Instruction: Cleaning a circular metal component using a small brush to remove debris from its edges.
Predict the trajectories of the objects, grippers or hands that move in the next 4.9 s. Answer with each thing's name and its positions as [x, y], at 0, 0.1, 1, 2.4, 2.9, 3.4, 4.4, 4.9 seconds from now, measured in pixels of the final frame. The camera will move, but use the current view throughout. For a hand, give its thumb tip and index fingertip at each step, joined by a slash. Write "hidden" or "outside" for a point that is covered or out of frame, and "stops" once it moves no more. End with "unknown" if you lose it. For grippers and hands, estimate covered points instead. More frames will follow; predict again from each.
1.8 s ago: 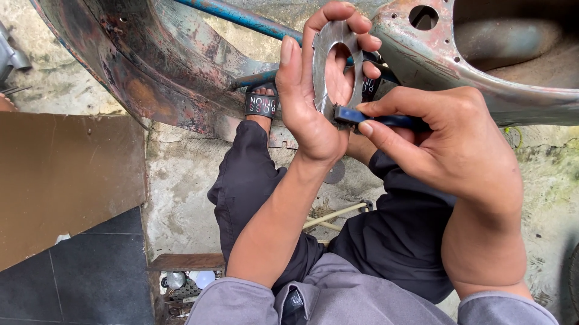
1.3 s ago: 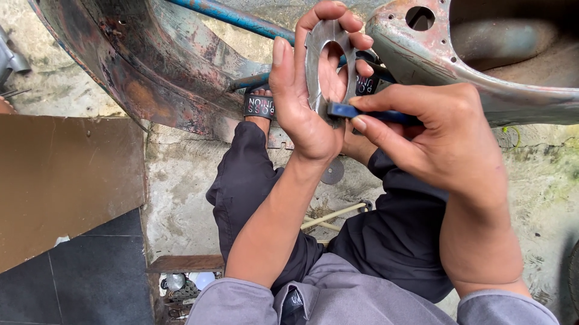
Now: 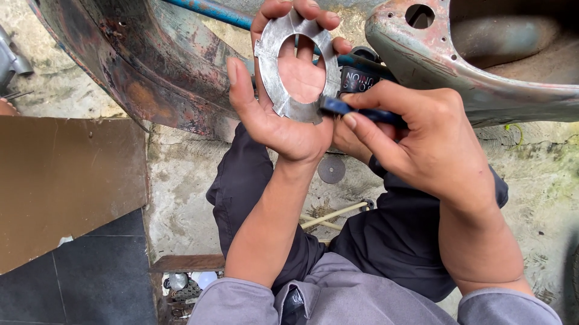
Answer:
small blue-handled brush: [373, 115] [379, 107] [379, 102] [379, 100] [369, 109] [367, 120] [372, 105] [364, 121]
left hand: [233, 66]/[286, 10] [233, 66]/[285, 13] [241, 60]/[283, 10] [254, 58]/[297, 11] [250, 60]/[290, 12] [247, 57]/[288, 10] stops
right hand: [360, 115]/[359, 102] [363, 114]/[362, 101] [360, 109]/[362, 93] [361, 110]/[361, 95] [351, 115]/[354, 100] [351, 121]/[353, 106] [355, 111]/[358, 95] [350, 123]/[352, 107]

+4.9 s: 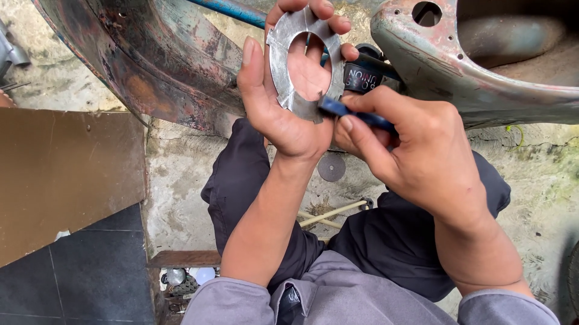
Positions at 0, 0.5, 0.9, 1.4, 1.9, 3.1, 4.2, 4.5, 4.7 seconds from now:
silver metal ring plate with tabs: [306, 63] [336, 71] [343, 73] [323, 64] [311, 62] [301, 62] [290, 61] [283, 64] [281, 65]
small blue-handled brush: [369, 118] [377, 121] [382, 118] [376, 121] [381, 107] [376, 111] [374, 102] [368, 108] [366, 108]
left hand: [252, 46]/[300, 1] [281, 36]/[347, 9] [316, 39]/[359, 8] [291, 26]/outside [261, 36]/outside [248, 47]/outside [242, 51]/outside [234, 58]/[265, 2] [235, 60]/[260, 5]
right hand: [354, 120]/[357, 104] [360, 130]/[358, 113] [368, 126]/[363, 111] [360, 128]/[357, 114] [363, 115]/[363, 103] [359, 116]/[359, 101] [359, 109]/[361, 95] [353, 114]/[355, 96] [352, 112]/[354, 95]

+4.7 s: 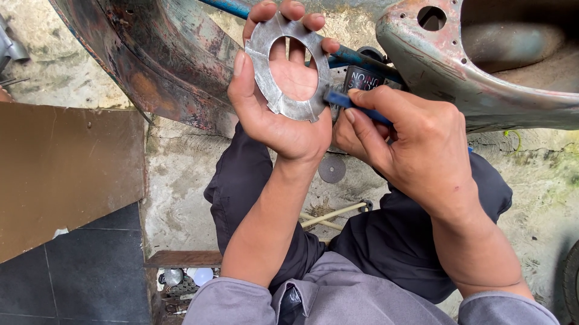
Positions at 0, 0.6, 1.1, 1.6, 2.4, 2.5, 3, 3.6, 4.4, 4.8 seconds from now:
silver metal ring plate with tabs: [289, 68] [287, 70] [296, 70] [302, 69] [300, 69] [297, 70] [297, 71] [298, 70] [301, 70] [303, 71]
small blue-handled brush: [371, 112] [370, 110] [382, 107] [382, 113] [376, 114] [380, 105] [375, 113] [380, 103] [378, 108] [375, 121]
left hand: [244, 61]/[270, 9] [245, 66]/[263, 19] [255, 57]/[280, 12] [264, 53]/[292, 10] [260, 59]/[286, 11] [255, 59]/[279, 15] [252, 60]/[276, 15] [256, 57]/[280, 14] [259, 58]/[284, 14] [263, 58]/[288, 15]

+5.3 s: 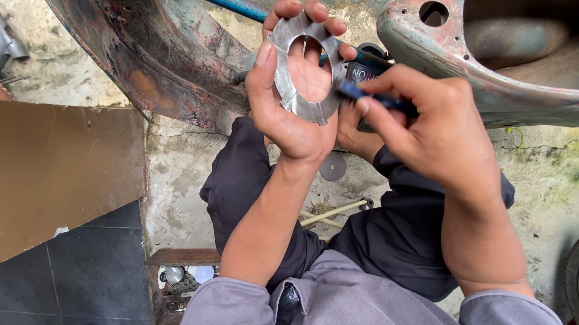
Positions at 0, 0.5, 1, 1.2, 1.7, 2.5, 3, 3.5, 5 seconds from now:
silver metal ring plate with tabs: [306, 68] [310, 69] [311, 69] [311, 69] [291, 64] [291, 61] [304, 66] [291, 65] [298, 68]
small blue-handled brush: [386, 102] [385, 98] [379, 115] [386, 95] [377, 100] [384, 105] [374, 104] [380, 106] [368, 118]
left hand: [269, 56]/[295, 8] [275, 54]/[301, 10] [274, 52]/[305, 8] [273, 51]/[303, 8] [248, 45]/[280, 3] [242, 42]/[273, 1] [266, 48]/[294, 8] [249, 46]/[276, 6] [258, 52]/[286, 8]
right hand: [366, 112]/[366, 98] [366, 104]/[369, 92] [362, 113]/[362, 101] [366, 99]/[370, 89] [359, 103]/[364, 91] [366, 107]/[368, 95] [354, 108]/[359, 93] [364, 110]/[366, 96] [351, 122]/[350, 109]

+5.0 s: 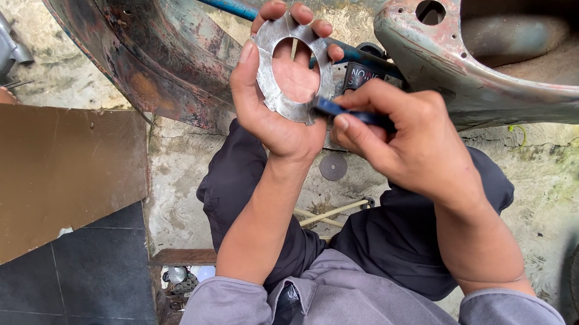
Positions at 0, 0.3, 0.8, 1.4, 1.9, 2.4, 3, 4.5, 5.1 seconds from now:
small blue-handled brush: [365, 117] [362, 119] [370, 103] [361, 122] [368, 108] [368, 106] [379, 98] [362, 124] [377, 95]
right hand: [348, 122]/[346, 109] [347, 121]/[345, 108] [351, 113]/[352, 102] [345, 123]/[345, 111] [350, 116]/[350, 107] [350, 112]/[355, 100] [357, 109]/[360, 96] [346, 128]/[345, 110] [356, 107]/[357, 94]

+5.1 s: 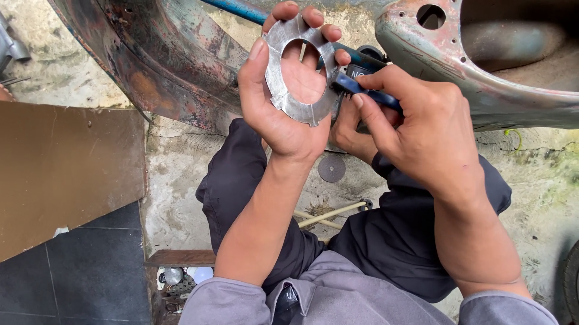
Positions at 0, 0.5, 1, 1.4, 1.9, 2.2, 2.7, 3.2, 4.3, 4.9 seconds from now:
small blue-handled brush: [380, 97] [368, 126] [374, 126] [372, 124] [383, 109] [369, 124] [387, 104] [378, 106] [377, 106] [383, 109]
left hand: [262, 52]/[291, 9] [258, 49]/[290, 9] [264, 52]/[297, 9] [269, 49]/[296, 10] [270, 52]/[301, 11] [265, 50]/[298, 10] [269, 51]/[300, 11] [272, 51]/[299, 11] [277, 51]/[300, 12] [271, 52]/[300, 14]
right hand: [359, 109]/[360, 95] [348, 135]/[345, 124] [360, 126]/[356, 112] [356, 123]/[356, 112] [368, 116]/[364, 99] [355, 127]/[356, 111] [368, 113]/[367, 99] [363, 113]/[365, 100] [362, 113]/[364, 98] [365, 117]/[365, 103]

